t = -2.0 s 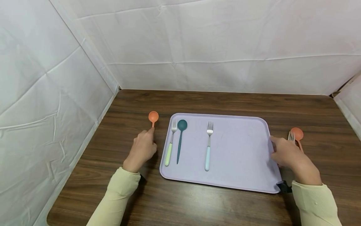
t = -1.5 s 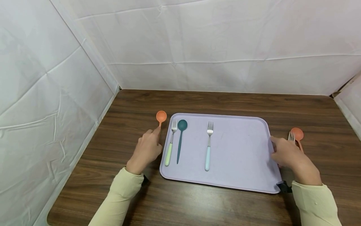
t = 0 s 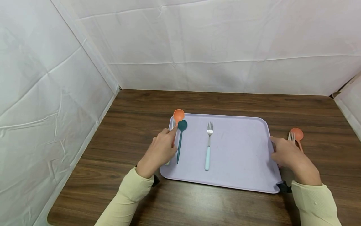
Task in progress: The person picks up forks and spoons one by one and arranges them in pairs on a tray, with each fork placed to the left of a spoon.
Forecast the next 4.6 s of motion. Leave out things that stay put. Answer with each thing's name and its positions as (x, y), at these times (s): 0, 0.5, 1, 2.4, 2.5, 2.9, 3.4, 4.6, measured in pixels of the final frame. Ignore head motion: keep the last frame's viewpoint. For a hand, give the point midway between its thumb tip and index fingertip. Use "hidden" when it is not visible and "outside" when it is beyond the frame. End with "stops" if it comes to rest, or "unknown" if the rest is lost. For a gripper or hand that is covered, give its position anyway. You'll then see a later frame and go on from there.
orange spoon: (176, 126) (182, 126) (189, 129) (204, 135) (204, 135) (208, 136) (212, 137) (217, 145)
left hand: (177, 135) (182, 135) (188, 140) (199, 147) (199, 147) (203, 147) (208, 147) (216, 151)

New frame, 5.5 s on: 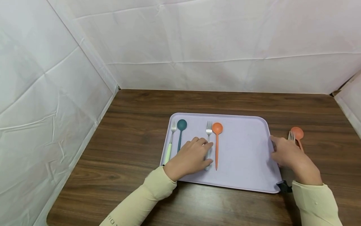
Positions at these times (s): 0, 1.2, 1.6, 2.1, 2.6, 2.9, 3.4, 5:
fork with pale yellow handle: (292, 140) (292, 140) (292, 140) (292, 140) (292, 140) (292, 140) (292, 140) (280, 153)
left hand: (213, 151) (179, 134) (170, 136) stops
right hand: (271, 144) (271, 144) (271, 144) (271, 144) (273, 144) (277, 145) (285, 150) (295, 161)

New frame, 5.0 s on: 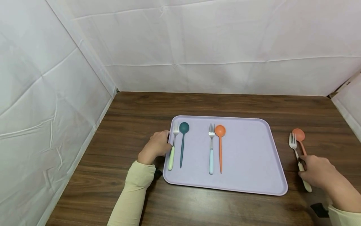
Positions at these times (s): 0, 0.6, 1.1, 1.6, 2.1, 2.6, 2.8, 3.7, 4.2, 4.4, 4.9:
fork with pale yellow handle: (298, 159) (298, 158) (294, 156) (288, 156) (280, 152) (276, 152) (274, 152) (265, 153) (263, 152) (261, 153) (259, 154)
right hand: (298, 162) (298, 161) (294, 159) (286, 160) (279, 156) (275, 154) (273, 154) (266, 155) (263, 156) (262, 156) (259, 156)

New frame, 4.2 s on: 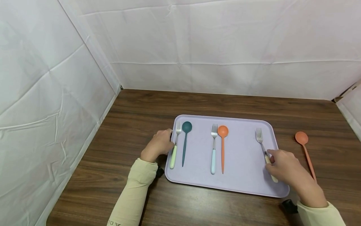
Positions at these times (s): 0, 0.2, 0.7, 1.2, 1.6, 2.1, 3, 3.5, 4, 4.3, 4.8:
right hand: (266, 157) (264, 158) (261, 157) (263, 156) (260, 158) (259, 158) (273, 156) (280, 156) (288, 155) (293, 155) (297, 154)

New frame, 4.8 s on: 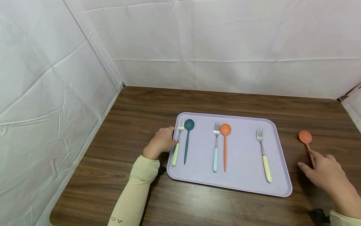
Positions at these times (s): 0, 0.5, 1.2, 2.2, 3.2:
orange spoon: (311, 153) (310, 154) (306, 154) (293, 151) hidden
right hand: (301, 153) (308, 161) (303, 159) (291, 157) unknown

